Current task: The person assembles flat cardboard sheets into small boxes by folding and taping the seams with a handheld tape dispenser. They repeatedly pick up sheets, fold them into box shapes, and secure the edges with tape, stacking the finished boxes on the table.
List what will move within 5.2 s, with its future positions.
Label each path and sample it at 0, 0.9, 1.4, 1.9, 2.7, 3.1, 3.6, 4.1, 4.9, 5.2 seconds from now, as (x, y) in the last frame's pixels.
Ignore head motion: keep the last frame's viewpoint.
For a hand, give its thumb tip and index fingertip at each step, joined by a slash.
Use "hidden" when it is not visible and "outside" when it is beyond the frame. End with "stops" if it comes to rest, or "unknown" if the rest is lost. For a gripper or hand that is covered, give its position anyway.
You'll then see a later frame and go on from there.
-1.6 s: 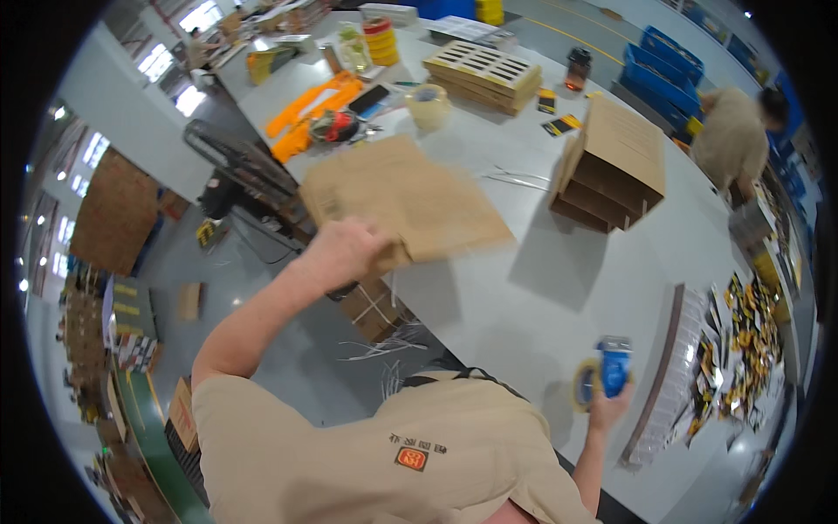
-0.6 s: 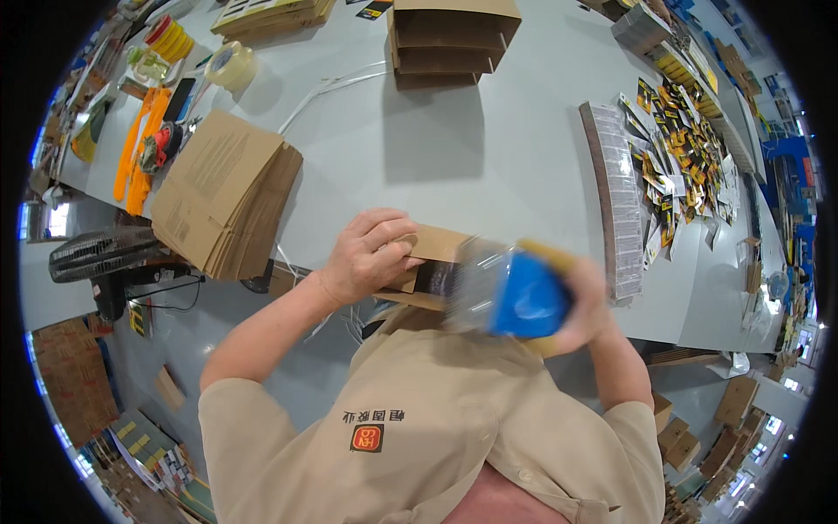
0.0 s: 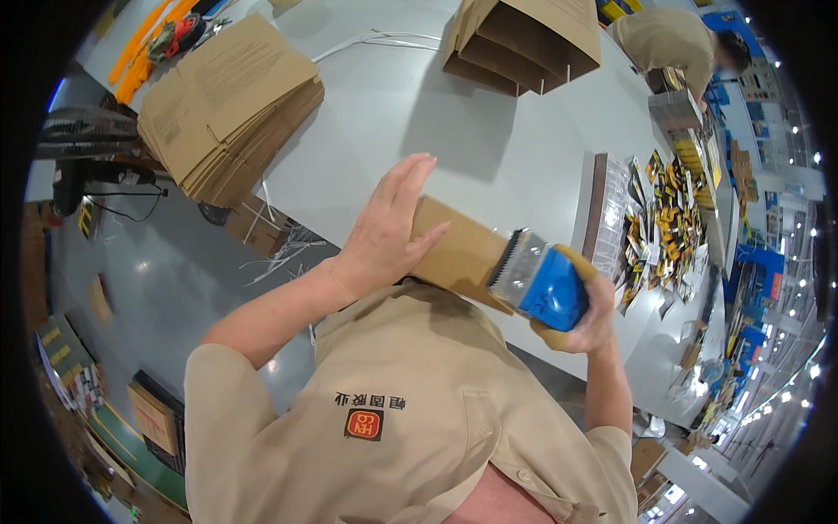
blue handheld tape dispenser: (546, 284) (494, 283) (512, 264) (526, 272) (526, 290) (519, 249) (522, 248) (583, 193) (575, 290) (564, 257)
small brown cardboard box: (458, 254) (430, 260) (444, 268) (451, 249) outside (555, 21) stops
small brown cardboard box: (225, 94) (225, 94) (225, 94) (225, 94) (225, 94) (225, 94) (222, 86) (450, 233) (451, 256) (461, 259)
left hand: (444, 226)/(430, 164) (375, 213)/(371, 241) (385, 216)/(372, 214) (414, 275)/(429, 200) outside (225, 170)/(195, 134) (202, 149)/(199, 145) (359, 218)/(390, 181) (411, 239)/(431, 216) (418, 246)/(433, 206)
right hand: (542, 322)/(558, 256) (522, 325)/(517, 251) (513, 300)/(517, 276) (547, 272)/(543, 256) (530, 291)/(544, 283) (509, 254)/(536, 239) (513, 252)/(539, 240) (590, 204)/(602, 198) (562, 330)/(605, 270) (552, 286)/(595, 230)

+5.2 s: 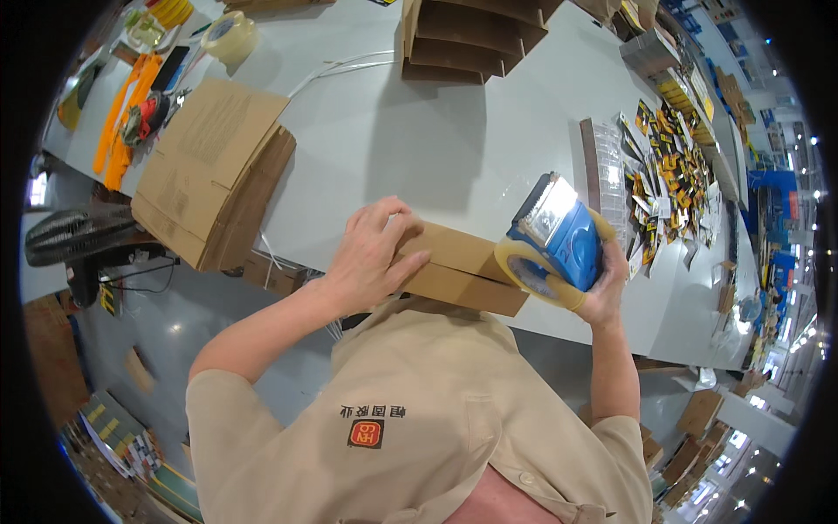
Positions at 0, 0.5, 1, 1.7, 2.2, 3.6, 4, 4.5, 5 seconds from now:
blue handheld tape dispenser: (557, 245) (528, 278) (477, 273) (558, 277) (540, 283) (528, 264) (490, 233) (543, 228) (499, 190)
small brown cardboard box: (458, 269) (419, 240) (424, 260) (473, 257) outside stops
small brown cardboard box: (207, 164) (207, 164) (207, 164) (207, 164) (207, 164) (207, 164) (205, 161) (294, 200) (447, 275)
left hand: (413, 266)/(417, 224) (452, 237)/(464, 237) (363, 207)/(370, 238) (394, 218)/(385, 244) (396, 237)/(379, 202) (260, 78)/(220, 62) (225, 235)/(199, 210) (242, 260)/(237, 258) (406, 258)/(392, 220)
right hand: (550, 278)/(584, 209) (529, 312)/(529, 243) (513, 310)/(499, 238) (559, 296)/(559, 255) (553, 307)/(557, 277) (522, 274)/(547, 255) (479, 248)/(502, 215) (532, 233)/(564, 216) (500, 197)/(516, 188)

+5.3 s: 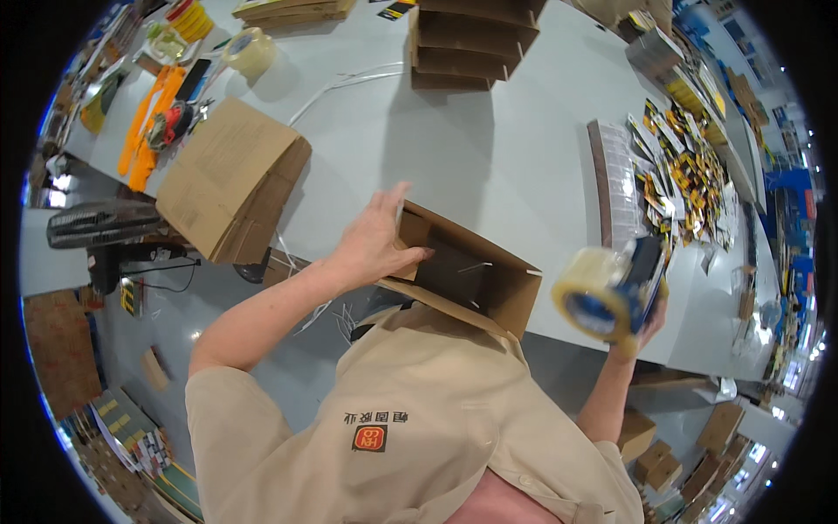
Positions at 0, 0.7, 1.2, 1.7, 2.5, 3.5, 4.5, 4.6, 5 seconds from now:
blue handheld tape dispenser: (615, 291) (573, 258) (514, 268) (542, 300) (561, 282) (553, 272) (520, 217) (558, 184) (504, 190)
small brown cardboard box: (465, 271) (473, 268) (436, 235) (470, 266) (480, 274) outside outside outside hidden
small brown cardboard box: (225, 173) (225, 173) (225, 173) (225, 173) (225, 173) (225, 173) (240, 195) (318, 250) (447, 248)
left hand: (418, 246)/(404, 198) (435, 246)/(430, 198) (456, 223)/(469, 247) (402, 213)/(404, 241) (439, 293)/(434, 215) outside (222, 249)/(221, 241) (263, 270)/(262, 263) (390, 223)/(384, 201)
right hand: (604, 281)/(635, 238) (577, 298)/(597, 224) (534, 312)/(534, 240) (565, 337)/(562, 271) (580, 281)/(573, 272) (554, 277)/(568, 257) (511, 228)/(542, 196) (552, 194)/(579, 173) (502, 193)/(521, 189)

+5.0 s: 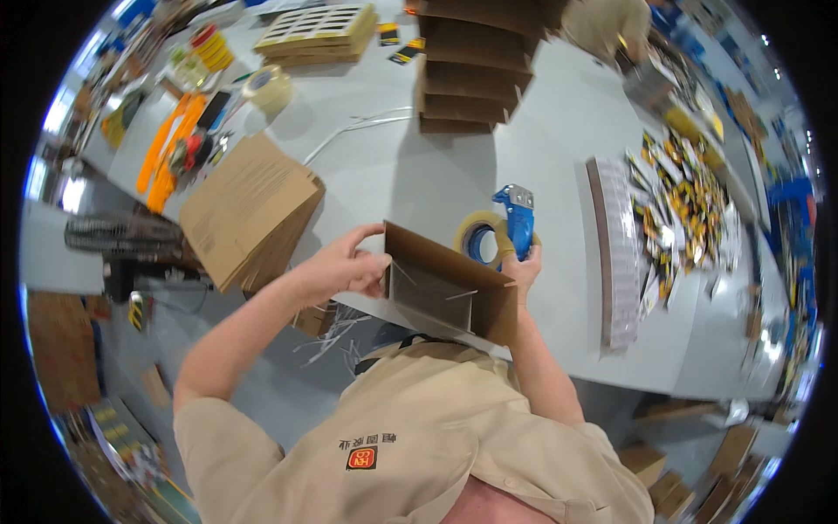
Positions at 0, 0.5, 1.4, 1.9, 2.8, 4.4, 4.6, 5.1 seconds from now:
blue handheld tape dispenser: (504, 229) (508, 343) (525, 307) (492, 309) (586, 318) (508, 290) (517, 300) (540, 217)
small brown cardboard box: (449, 284) (448, 289) (431, 275) (439, 295) (511, 190) stops
small brown cardboard box: (246, 204) (246, 204) (246, 204) (246, 204) (246, 204) (246, 197) (247, 200) (451, 300)
left hand: (396, 260)/(391, 239) (422, 281)/(428, 257) (461, 268)/(473, 277) (391, 251)/(396, 278) (409, 339)/(390, 276) (237, 269)/(232, 255) (232, 261)/(229, 249) (381, 299)/(385, 265)
right hand: (503, 232)/(521, 228) (530, 382)/(541, 308) (531, 339)/(528, 272) (533, 345)/(523, 283) (590, 320)/(597, 308) (502, 301)/(522, 277) (512, 308)/(533, 285) (556, 225)/(560, 214)

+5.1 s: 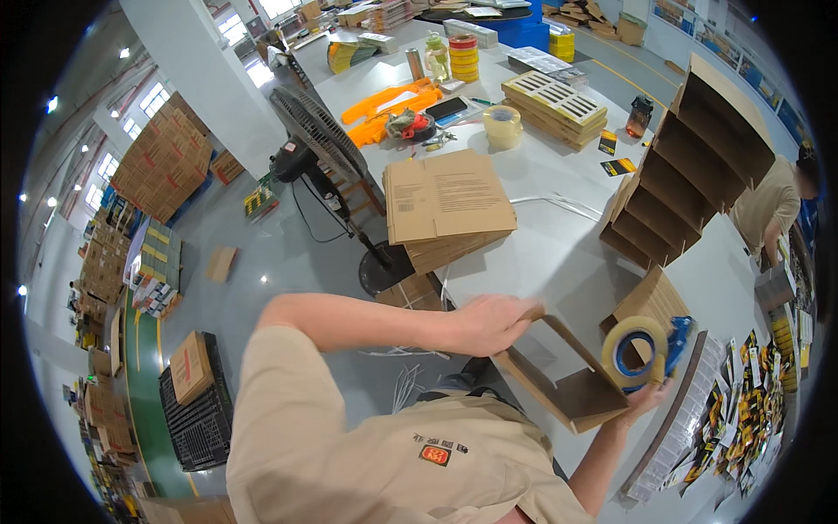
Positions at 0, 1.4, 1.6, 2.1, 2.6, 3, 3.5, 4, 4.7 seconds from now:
blue handheld tape dispenser: (651, 351) (620, 405) (600, 396) (585, 399) (603, 427) (633, 424) (682, 417) (583, 406) (636, 365)
small brown cardboard box: (560, 371) (567, 378) (548, 352) (539, 371) (549, 388) (578, 376) (669, 300) stops
small brown cardboard box: (448, 196) (448, 196) (448, 196) (448, 196) (448, 196) (448, 196) (448, 196) (449, 198) (555, 381)
left hand: (529, 332)/(547, 310) (574, 332)/(574, 304) (579, 341)/(574, 366) (520, 315)/(509, 334) (531, 326)/(526, 326) (549, 375)/(551, 347) (561, 263)/(552, 227) (419, 227)/(416, 226) (548, 322)/(556, 305)
right hand: (659, 362)/(665, 357) (608, 435)/(636, 384) (598, 426)/(619, 375) (592, 435)/(609, 390) (603, 445)/(613, 421) (648, 429)/(642, 420) (690, 418)/(696, 410) (569, 415)/(597, 400) (629, 374)/(654, 373)

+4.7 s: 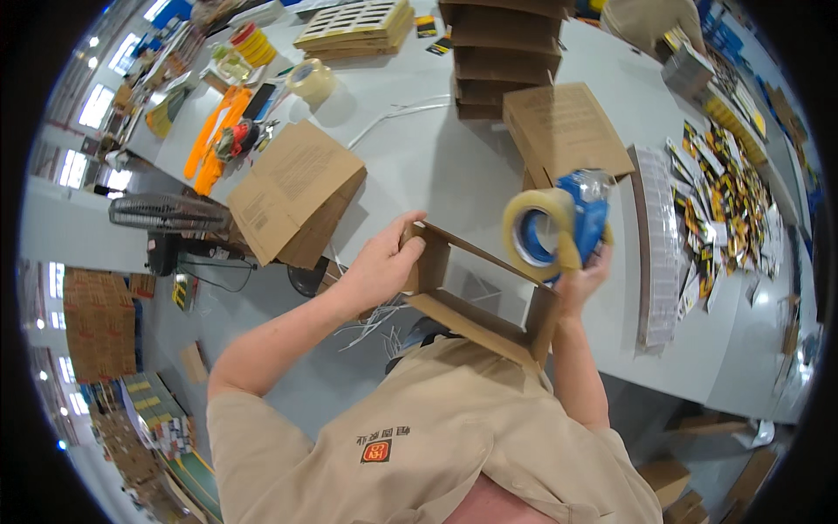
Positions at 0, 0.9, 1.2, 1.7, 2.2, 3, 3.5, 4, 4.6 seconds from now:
blue handheld tape dispenser: (563, 227) (606, 264) (605, 279) (538, 286) (541, 305) (617, 322) (699, 125) (608, 304) (566, 299)
small brown cardboard box: (479, 295) (504, 302) (516, 288) (484, 249) (493, 286) (522, 293) (588, 138) (577, 122) (577, 122)
small brown cardboard box: (293, 187) (293, 187) (293, 187) (293, 187) (293, 187) (293, 187) (293, 187) (292, 181) (342, 205)
left hand: (422, 249)/(426, 223) (459, 318)/(472, 271) (488, 255)/(479, 208) (500, 249)/(508, 262) (448, 236)/(446, 263) (462, 290)/(457, 244) (550, 98)/(530, 128) (296, 251)/(271, 221) (289, 262)/(290, 256)
right hand: (560, 242)/(591, 224) (600, 289)/(632, 241) (597, 315)/(621, 249) (554, 322)/(561, 257) (569, 343)/(570, 279) (610, 313)/(616, 299) (723, 130)/(712, 120) (616, 303)/(626, 296) (550, 309)/(589, 281)

